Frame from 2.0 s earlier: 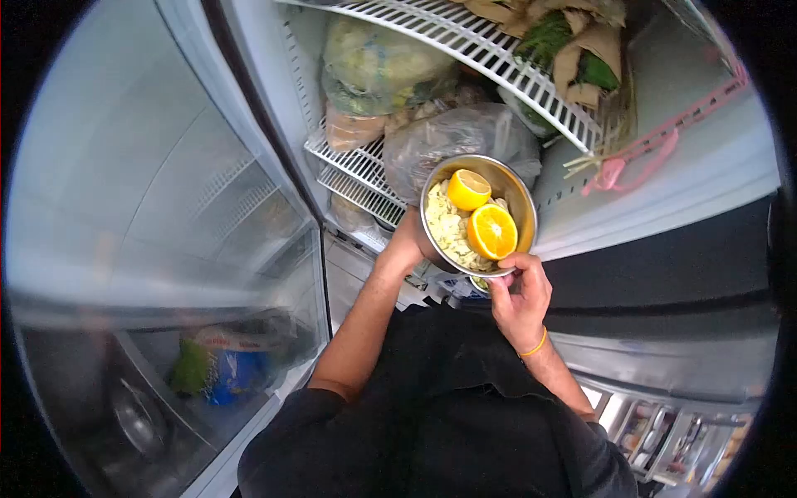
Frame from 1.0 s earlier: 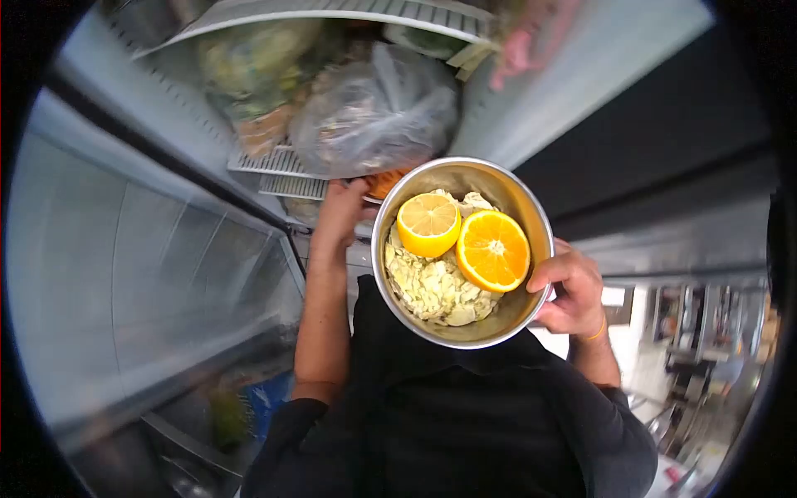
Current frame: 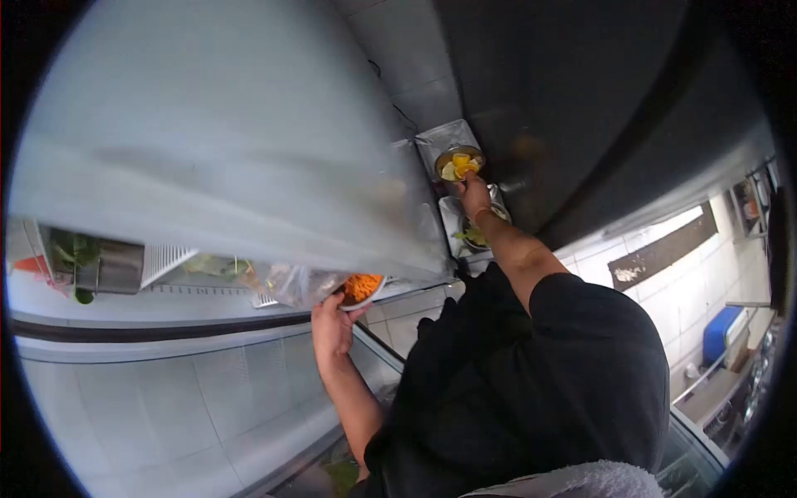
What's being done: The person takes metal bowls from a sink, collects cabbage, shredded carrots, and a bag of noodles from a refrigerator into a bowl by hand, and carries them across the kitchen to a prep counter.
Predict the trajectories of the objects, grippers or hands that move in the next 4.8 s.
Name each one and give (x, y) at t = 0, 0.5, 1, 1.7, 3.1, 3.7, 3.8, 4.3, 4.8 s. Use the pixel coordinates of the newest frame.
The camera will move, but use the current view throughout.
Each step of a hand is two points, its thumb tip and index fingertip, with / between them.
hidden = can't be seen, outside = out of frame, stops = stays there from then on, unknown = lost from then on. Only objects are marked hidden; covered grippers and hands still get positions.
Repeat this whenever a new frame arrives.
steel pot with citrus halves and garlic: (460, 164) (442, 161) (457, 194) (457, 194) hidden hidden hidden hidden hidden
metal bowl of shredded carrots: (360, 289) (362, 304) (370, 296) (370, 298) (373, 329) (369, 348) (365, 353) (331, 371) (331, 369)
knotted clear plastic bag of food: (299, 281) (299, 281) (299, 281) (320, 268) (294, 335) (276, 374) (290, 377) (355, 408) (354, 417)
left hand: (338, 293)/(341, 280) (332, 291)/(337, 283) (339, 313)/(342, 294) (326, 293)/(298, 282) (240, 342)/(235, 358) (231, 384)/(232, 396) (249, 378)/(248, 387) (299, 384)/(302, 376) (307, 384)/(311, 376)
right hand: (460, 182)/(465, 176) (447, 171)/(448, 169) (462, 278)/(469, 289) (368, 310)/(365, 308) (398, 341)/(395, 343) (404, 365)/(393, 349) (401, 372)/(390, 356) (355, 377)/(363, 371) (320, 332)/(301, 304)

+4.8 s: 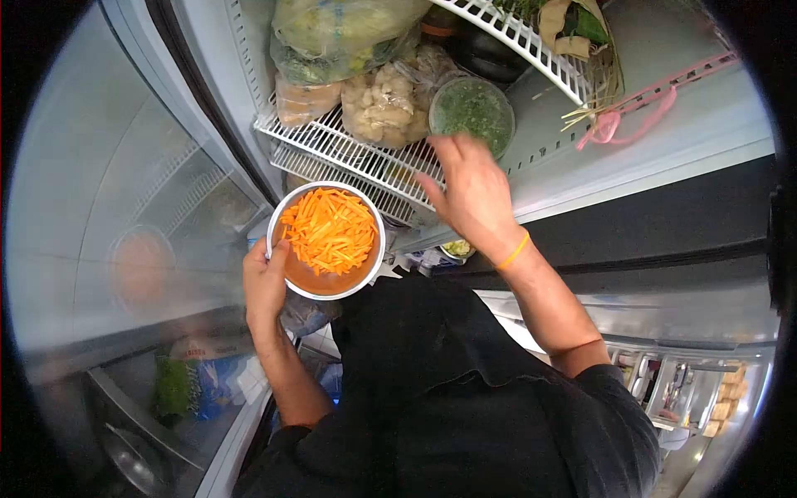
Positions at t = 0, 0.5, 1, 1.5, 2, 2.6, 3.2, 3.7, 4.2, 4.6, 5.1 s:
metal bowl of shredded carrots: (326, 240) (319, 235) (314, 234) (310, 231) (324, 232) (564, 316) (568, 324) (573, 309) (527, 301) (399, 257) (368, 269)
knotted clear plastic bag of food: (306, 312) (319, 305) (313, 303) (311, 307) (299, 325) (330, 213) (455, 136) (453, 151) (465, 134) stops
plastic tub of chopped herbs: (472, 118) (452, 144) (449, 146) (444, 152) (426, 178) stops
left hand: (284, 242)/(289, 238) (284, 249)/(285, 235) (280, 250)/(281, 236) (272, 247)/(271, 227) (269, 250)/(265, 219) (292, 193)/(266, 269) (409, 55)/(410, 56) (491, 81)/(500, 59) (422, 131)/(401, 103) (351, 239)/(358, 223) (335, 259)/(342, 252)
right hand: (420, 183)/(436, 147) (443, 182)/(438, 165) (445, 173)/(444, 160) (454, 178)/(451, 161) (423, 225)/(392, 205) (611, 315)/(593, 291) (600, 330)/(586, 311) (604, 319)/(587, 304) (576, 302)/(550, 287) (460, 279)/(480, 252) (388, 296)/(370, 282)

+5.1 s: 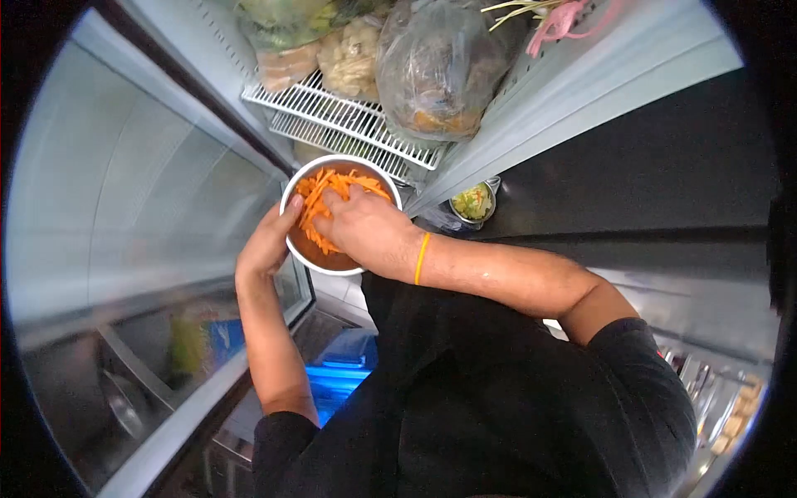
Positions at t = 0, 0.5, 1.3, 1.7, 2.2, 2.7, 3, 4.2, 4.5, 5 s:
metal bowl of shredded carrots: (336, 212) (349, 221) (379, 244) (374, 244) (365, 242) (369, 243) (375, 247) outside hidden hidden
handful of shredded carrots: hidden hidden (430, 226) (451, 217) (466, 210) (469, 198) stops
left hand: (298, 199)/(314, 197) (322, 212)/(335, 215) (355, 236)/(361, 239) (351, 238)/(356, 239) (340, 232)/(348, 235) (346, 233)/(353, 236) (352, 232)/(360, 237) outside outside outside
right hand: (348, 235)/(331, 221) (351, 213)/(337, 204) (429, 224)/(421, 217) (465, 184)/(468, 182) (472, 202)/(476, 194) (389, 254)/(386, 240) (377, 246)/(375, 241) (486, 191)/(488, 192) (481, 198)/(483, 196) (485, 192)/(487, 185)

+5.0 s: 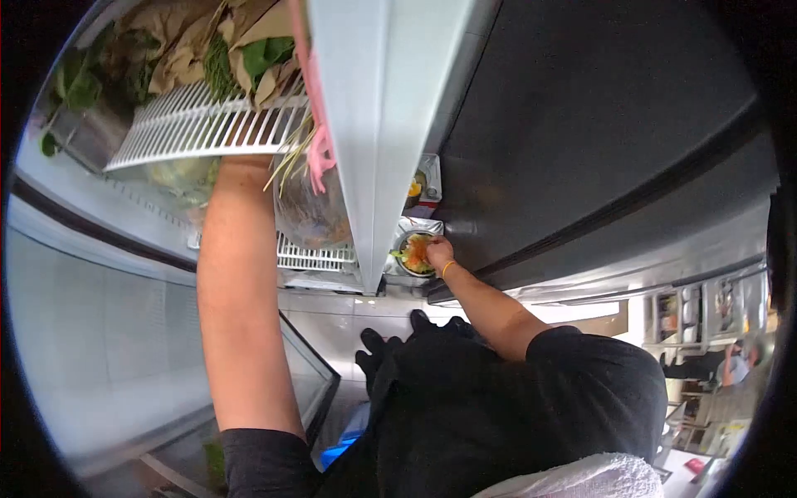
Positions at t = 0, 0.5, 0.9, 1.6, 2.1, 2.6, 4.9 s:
steel pot with citrus halves and garlic: (416, 188) (416, 188) (416, 188) (417, 181) (449, 215) (347, 483) hidden
paper-wrapped bundle of greens: (264, 52) (264, 52) (264, 52) (264, 52) (264, 52) (300, 24) hidden
left hand: (284, 60)/(294, 67) (289, 70)/(293, 75) (237, 163)/(238, 155) (245, 278)/(234, 246) (180, 307)/(172, 263) (301, 78)/(281, 4) (143, 291)/(142, 263)
right hand: (427, 246)/(427, 239) (416, 248)/(413, 244) (428, 203)/(437, 195) (405, 190)/(414, 185) (433, 234)/(450, 226) (475, 383)/(499, 369) (146, 147)/(134, 82)

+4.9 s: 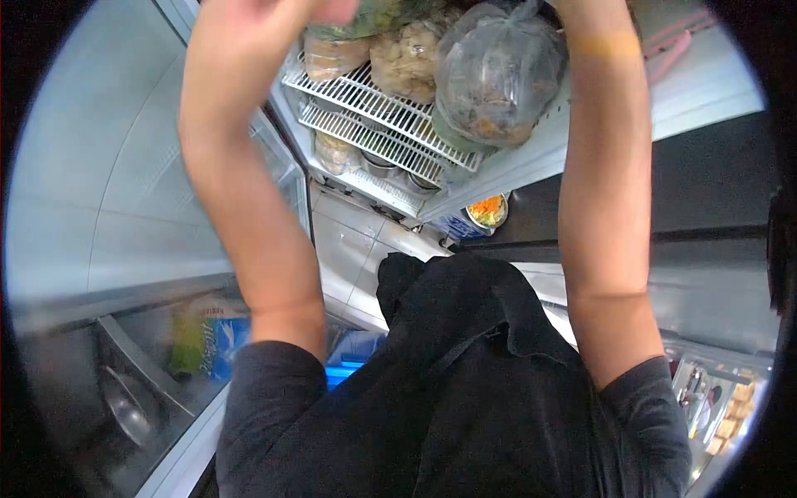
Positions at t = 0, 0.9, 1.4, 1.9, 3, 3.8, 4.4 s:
metal bowl of chopped cabbage: (487, 210) hidden hidden hidden hidden (483, 203) (454, 259)
handful of shredded carrots: (488, 205) hidden hidden hidden hidden (483, 202) (452, 256)
clear bag of yellow noodles: (336, 152) (324, 143) (336, 144) (331, 152) (341, 212) (368, 273) (457, 349)
left hand: (303, 18)/outside (336, 109)/(328, 108) (331, 120)/(330, 116) (339, 158)/(324, 153) (330, 203)/(327, 197) (357, 278)/(358, 267) (461, 351)/(457, 339)

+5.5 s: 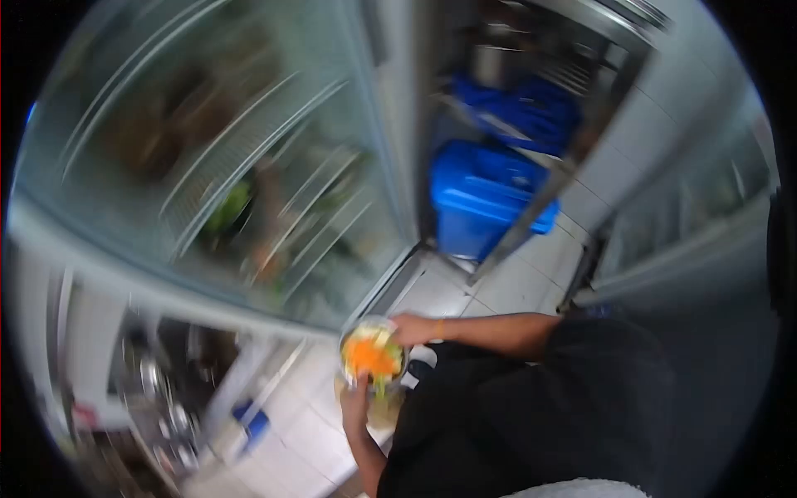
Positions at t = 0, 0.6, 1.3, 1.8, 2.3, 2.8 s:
metal bowl of chopped cabbage: (372, 354) (362, 358) (320, 417) (295, 481) outside outside
handful of shredded carrots: (370, 357) (362, 364) (320, 420) (298, 484) outside outside
clear bag of yellow noodles: (377, 403) (397, 373) (375, 415) (343, 487) outside outside
empty shallow metal bowl: hidden hidden hidden hidden (268, 385) (156, 436)
left hand: (360, 374)/(363, 375) (380, 362)/(377, 365) (345, 406)/(353, 403) (309, 489)/(314, 485) outside outside
right hand: (390, 341)/(384, 337) (608, 148)/(614, 140) (618, 115)/(621, 112) (465, 328)/(463, 326) (271, 418)/(265, 420) (162, 465)/(157, 468)

